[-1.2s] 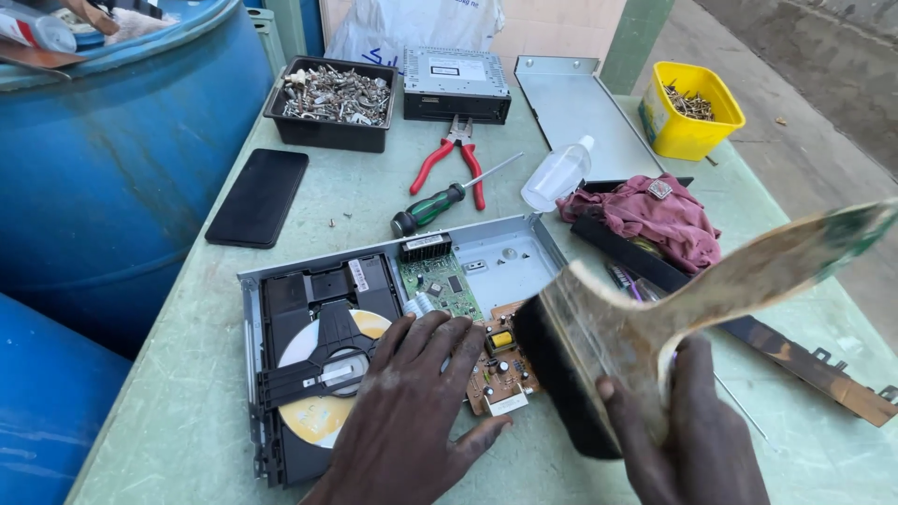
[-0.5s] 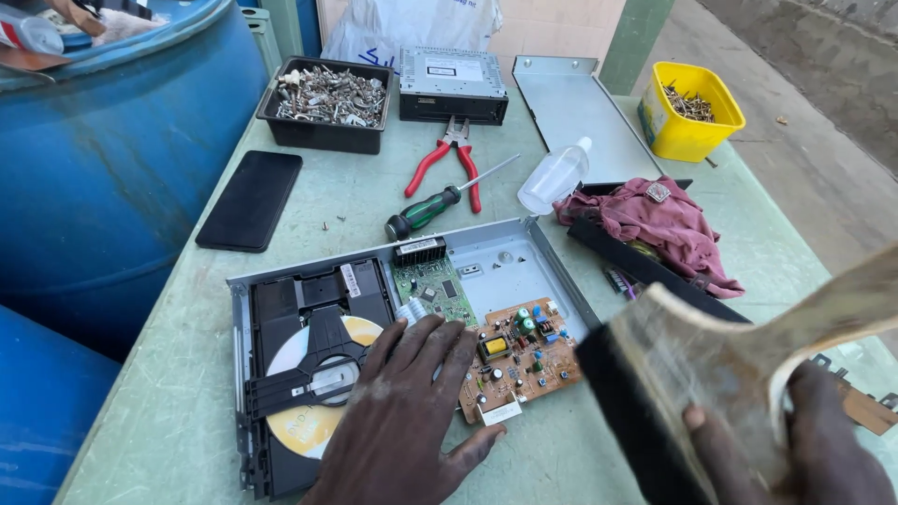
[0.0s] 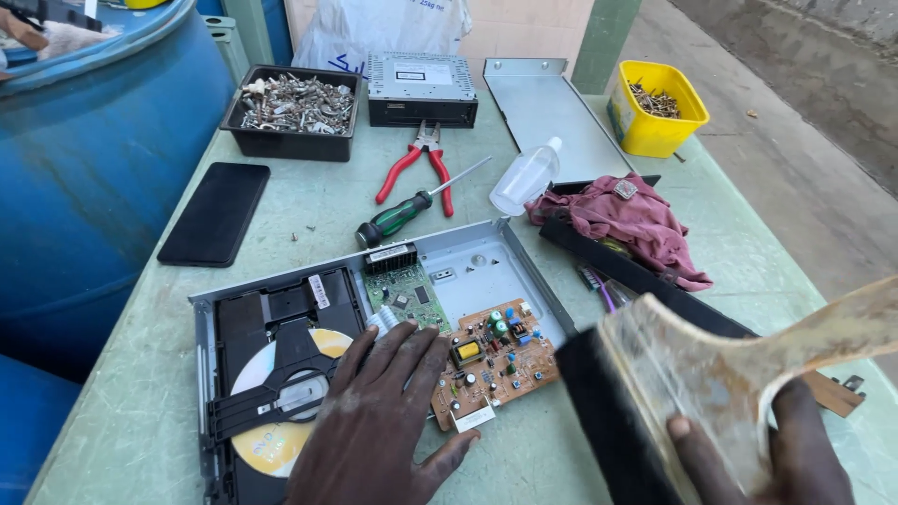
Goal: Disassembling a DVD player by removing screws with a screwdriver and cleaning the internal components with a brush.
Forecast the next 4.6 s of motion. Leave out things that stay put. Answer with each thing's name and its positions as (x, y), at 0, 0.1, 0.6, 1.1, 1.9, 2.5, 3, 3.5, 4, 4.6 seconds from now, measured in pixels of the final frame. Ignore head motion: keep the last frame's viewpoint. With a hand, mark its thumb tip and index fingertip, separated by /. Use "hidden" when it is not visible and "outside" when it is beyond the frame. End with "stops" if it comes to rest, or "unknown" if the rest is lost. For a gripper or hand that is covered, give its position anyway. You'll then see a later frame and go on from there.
wide wooden paintbrush with black bristles: (718, 376) (697, 358) (714, 351) (649, 275) (576, 243) (525, 236) (546, 161) (477, 226) (474, 234) (454, 216)
right hand: (677, 419)/(728, 364) (650, 394)/(709, 341) (670, 381)/(731, 352) (616, 315)/(669, 304) (572, 298)/(583, 248) (547, 273)/(534, 199) (559, 220)/(576, 182) (500, 267)/(489, 209) (498, 278)/(490, 211) (471, 255)/(461, 239)

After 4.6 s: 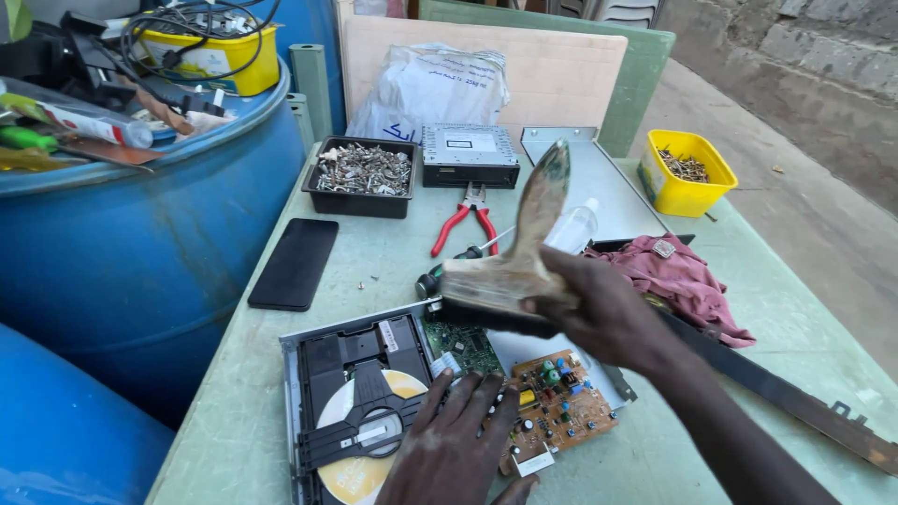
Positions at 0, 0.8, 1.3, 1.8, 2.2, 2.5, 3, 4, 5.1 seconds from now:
wide wooden paintbrush with black bristles: (516, 269) (529, 260) (522, 260) (561, 222) (585, 219) (497, 272) (560, 264) (662, 442) (775, 446)
left hand: (535, 484)/(515, 391) (432, 383)/(451, 346) (343, 352)/(336, 309) (317, 335)/(323, 328) (304, 335)/(322, 321) (300, 334)/(322, 317) (298, 341)/(323, 326) (300, 330)/(322, 321) (295, 330)/(319, 324)
right hand: (533, 305)/(522, 290) (549, 301)/(533, 240) (545, 293)/(523, 253) (556, 263)/(558, 248) (577, 265)/(587, 257) (512, 303)/(501, 282) (589, 288)/(565, 265) (633, 502)/(651, 425) (809, 481)/(789, 396)

